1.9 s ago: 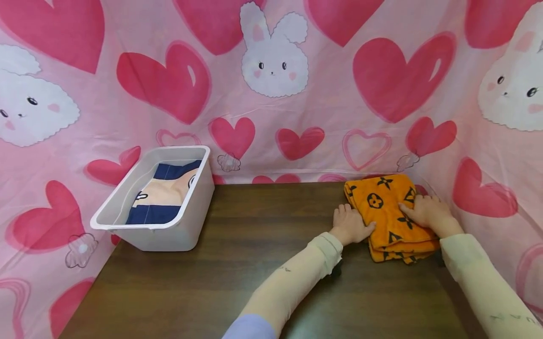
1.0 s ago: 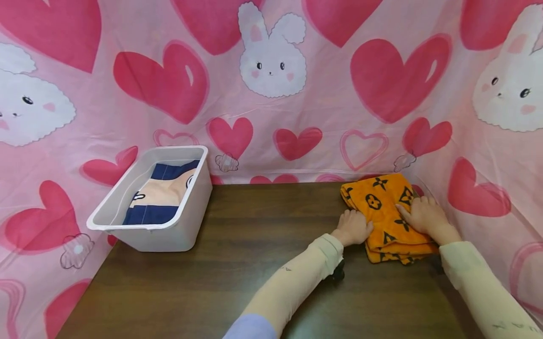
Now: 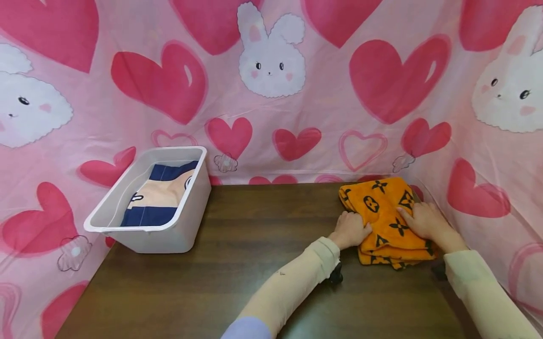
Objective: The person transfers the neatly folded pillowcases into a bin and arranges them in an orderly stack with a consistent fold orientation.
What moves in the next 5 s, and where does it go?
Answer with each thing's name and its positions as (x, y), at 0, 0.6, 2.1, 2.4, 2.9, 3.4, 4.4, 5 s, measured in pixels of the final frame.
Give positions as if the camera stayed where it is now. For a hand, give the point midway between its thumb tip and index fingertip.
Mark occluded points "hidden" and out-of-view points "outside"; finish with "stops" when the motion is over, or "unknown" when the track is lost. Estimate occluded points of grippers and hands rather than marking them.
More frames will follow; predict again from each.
folded orange patterned pillowcase: (384, 218) (378, 212) (357, 209) (353, 208) (344, 209) (337, 208) (326, 208) (318, 207)
left hand: (366, 231) (358, 218) (334, 215) (330, 214) (321, 215) (314, 214) (303, 213) (296, 212)
right hand: (409, 216) (405, 210) (384, 205) (380, 205) (370, 204) (362, 203) (348, 204) (340, 203)

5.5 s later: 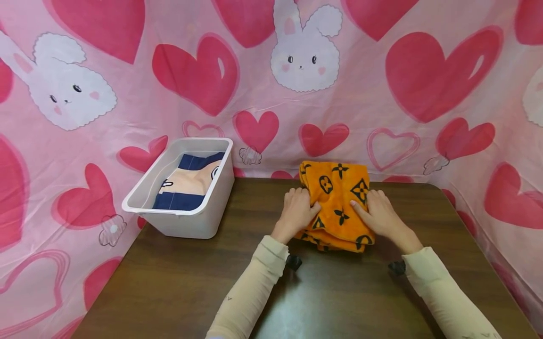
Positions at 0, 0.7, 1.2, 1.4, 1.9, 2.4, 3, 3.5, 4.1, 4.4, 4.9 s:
folded orange patterned pillowcase: (336, 204) (328, 202) (323, 198) (321, 199) (315, 198) (309, 197) (304, 196) (298, 192) (292, 187) (287, 182) (281, 176)
left hand: (314, 205) (305, 202) (298, 198) (296, 198) (289, 199) (283, 200) (277, 196) (271, 191) (263, 183) (259, 178) (252, 172)
right hand: (357, 202) (349, 200) (343, 197) (341, 196) (335, 196) (332, 194) (329, 193) (321, 188) (314, 182) (310, 177) (304, 171)

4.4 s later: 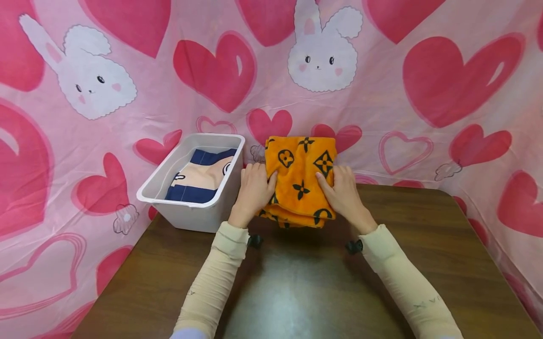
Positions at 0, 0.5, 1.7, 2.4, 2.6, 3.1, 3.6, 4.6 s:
folded orange patterned pillowcase: (300, 180) (294, 174) (283, 164) (271, 158) (266, 155) (257, 151) (250, 146) (231, 140)
left hand: (272, 175) (265, 169) (254, 157) (242, 148) (236, 145) (227, 141) (219, 133) (197, 126)
right hand: (323, 176) (317, 170) (307, 158) (294, 151) (289, 150) (283, 148) (274, 144) (252, 140)

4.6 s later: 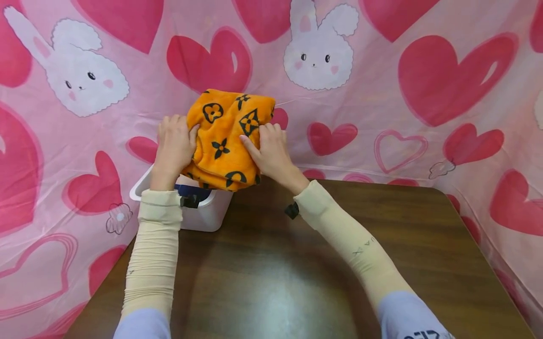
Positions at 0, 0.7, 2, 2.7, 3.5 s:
folded orange patterned pillowcase: (226, 138) (206, 136) (187, 144) (187, 154) hidden
left hand: (191, 124) (169, 120) (149, 125) (154, 138) unknown
right hand: (248, 139) (228, 141) (208, 153) (210, 162) unknown

